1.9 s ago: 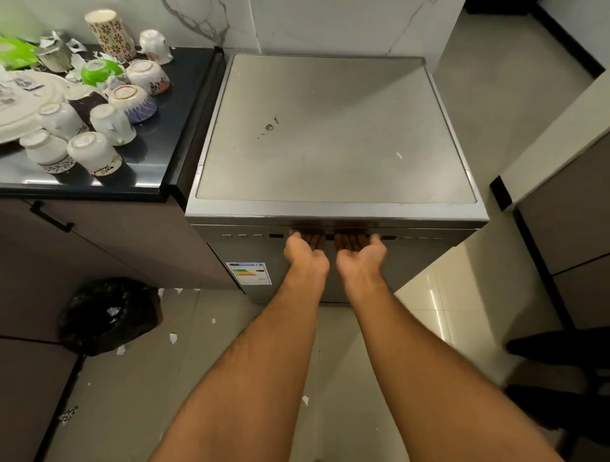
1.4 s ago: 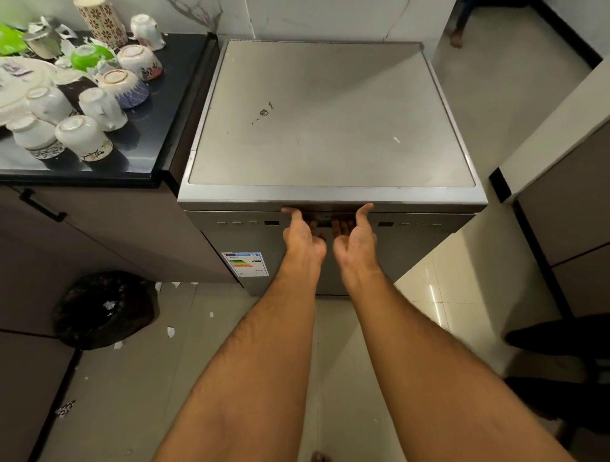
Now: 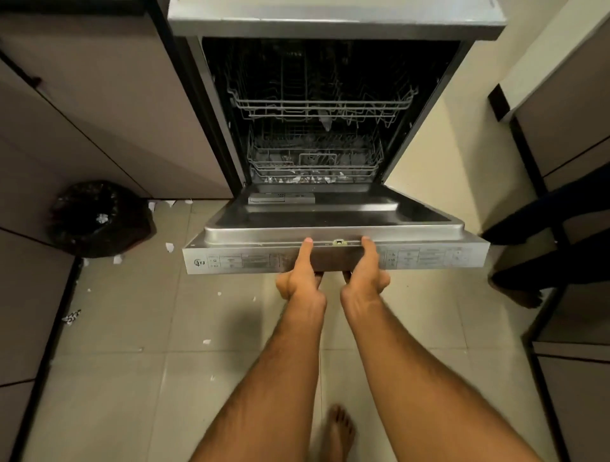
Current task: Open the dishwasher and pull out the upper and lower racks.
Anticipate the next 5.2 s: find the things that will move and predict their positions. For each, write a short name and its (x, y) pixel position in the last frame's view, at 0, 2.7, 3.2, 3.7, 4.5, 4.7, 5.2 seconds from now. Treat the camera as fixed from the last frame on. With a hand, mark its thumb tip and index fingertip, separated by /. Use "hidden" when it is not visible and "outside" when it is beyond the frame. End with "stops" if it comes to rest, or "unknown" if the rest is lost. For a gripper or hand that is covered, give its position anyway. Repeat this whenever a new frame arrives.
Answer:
stainless steel dishwasher door: (329, 221) (321, 264) stops
lower wire rack with cutlery basket: (315, 157) (315, 157) (315, 157) (313, 154) (312, 173) (314, 185) (317, 218)
left hand: (314, 242)/(304, 260) (286, 271)/(288, 272) (299, 201)/(302, 202) (304, 149)/(311, 147) (305, 197)/(308, 195) (305, 216)/(308, 214) (307, 267)/(310, 266)
right hand: (361, 239)/(369, 255) (339, 272)/(337, 273) (338, 193)/(333, 197) (335, 146)/(326, 146) (333, 200)/(325, 197) (335, 216)/(328, 214) (340, 268)/(331, 267)

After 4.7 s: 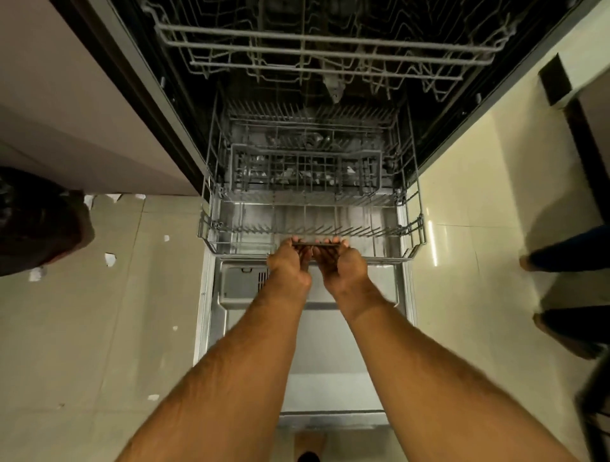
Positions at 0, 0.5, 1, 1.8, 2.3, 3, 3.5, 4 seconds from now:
lower wire rack with cutlery basket: (311, 186) (313, 232) (312, 261) (314, 281) stops
upper wire rack with spray arm: (329, 33) (329, 33) (329, 33) (329, 33) (329, 33) (329, 33) (324, 28) (321, 65)
left hand: (294, 241)/(298, 239) (292, 327)/(297, 327) (287, 383)/(297, 387) (273, 391)/(282, 399) (244, 278)/(260, 277) (243, 65)/(275, 71) (247, 61)/(284, 51) (247, 113)/(282, 112)
right hand: (340, 242)/(329, 241) (345, 329)/(331, 331) (349, 387)/(332, 392) (365, 396)/(355, 400) (356, 283)/(343, 281) (414, 73)/(372, 83) (410, 58)/(383, 51) (410, 114)/(382, 108)

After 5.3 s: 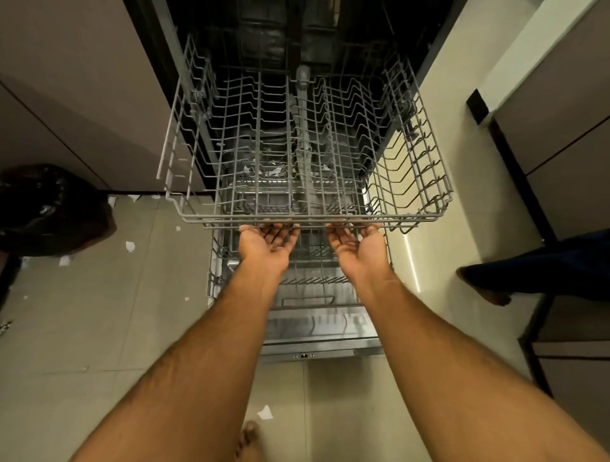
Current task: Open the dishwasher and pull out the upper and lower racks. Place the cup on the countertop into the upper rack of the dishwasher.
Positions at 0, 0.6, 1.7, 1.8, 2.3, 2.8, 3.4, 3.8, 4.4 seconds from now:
upper wire rack with spray arm: (305, 152) (307, 165) (310, 167) (311, 153) stops
left hand: (252, 226)/(276, 220) (254, 263)/(278, 257) (248, 273)/(266, 272) (242, 281)/(250, 276) (181, 255)/(132, 206) outside unknown
right hand: (360, 230)/(352, 219) (365, 265)/(357, 256) (383, 263)/(368, 263) (382, 261)/(376, 264) (279, 246)/(301, 191) (25, 59)/outside outside outside outside

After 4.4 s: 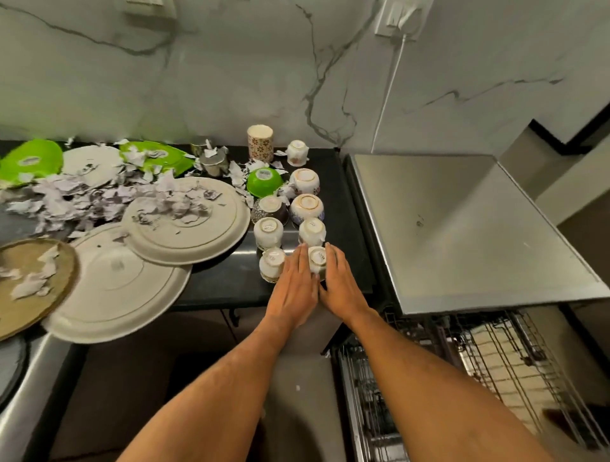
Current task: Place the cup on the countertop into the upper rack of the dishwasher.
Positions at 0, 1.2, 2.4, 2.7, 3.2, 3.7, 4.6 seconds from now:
white cup with gold-patterned rim: (317, 260) (448, 368) outside (516, 461) (508, 452) (515, 460) (515, 460)
left hand: (315, 271)/(303, 243) (463, 388)/(461, 355) outside/(542, 452) outside/(534, 447) outside/(518, 436) (479, 388)/(481, 363) (286, 268)/(275, 242)
right hand: (314, 282)/(327, 246) (448, 390)/(469, 357) outside outside/(549, 456) outside/(541, 451) (494, 416)/(522, 384) (295, 276)/(305, 248)

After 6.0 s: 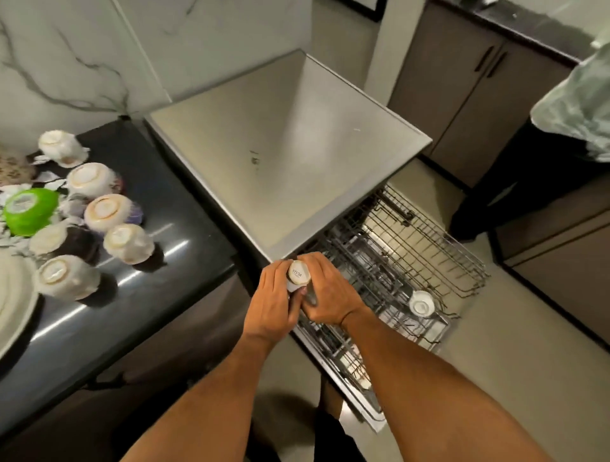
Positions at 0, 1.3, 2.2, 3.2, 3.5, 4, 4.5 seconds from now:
white cup with black-patterned band: (298, 275) (395, 280) (391, 279) (398, 279) stops
white cup with faint pattern: (129, 244) (129, 244) (129, 244) (129, 244) (129, 244) (128, 243) (158, 239)
left hand: (304, 287)/(292, 264) (400, 283)/(396, 263) (386, 282)/(381, 263) (252, 280)/(239, 254) (148, 287)/(124, 263) (118, 273)/(94, 248) (142, 258)/(124, 235)
right hand: (303, 297)/(299, 261) (401, 287)/(402, 262) (400, 289)/(400, 259) (276, 282)/(277, 246) (161, 273)/(167, 238) (135, 267)/(127, 222) (162, 260)/(155, 223)

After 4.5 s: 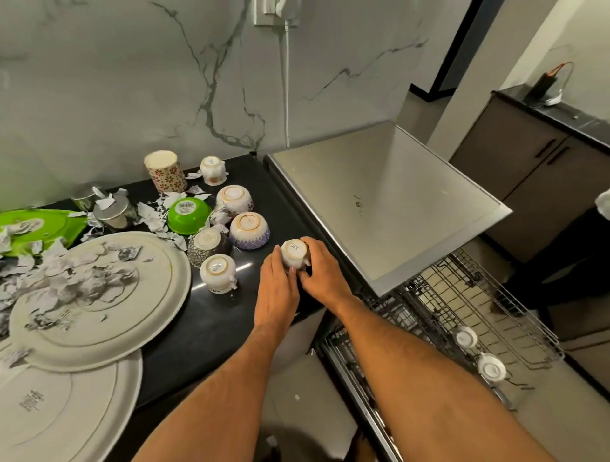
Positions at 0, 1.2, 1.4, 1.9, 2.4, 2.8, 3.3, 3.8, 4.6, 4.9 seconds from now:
white cup with faint pattern: (295, 254) (459, 319) (452, 323) (446, 314) (445, 317) (450, 314) (447, 319) stops
left hand: (292, 268)/(279, 247) (462, 332)/(459, 307) (455, 332)/(451, 311) (450, 323)/(444, 302) (446, 323)/(441, 305) (444, 318)/(440, 301) (414, 334)/(406, 311) (338, 328)/(323, 301) (214, 290)/(196, 273) (223, 289)/(204, 271)
right hand: (298, 273)/(301, 241) (465, 338)/(472, 307) (462, 342)/(465, 309) (456, 329)/(461, 302) (451, 332)/(455, 306) (454, 330)/(455, 305) (428, 326)/(435, 305) (354, 315)/(362, 291) (230, 297)/(228, 255) (235, 291)/(226, 258)

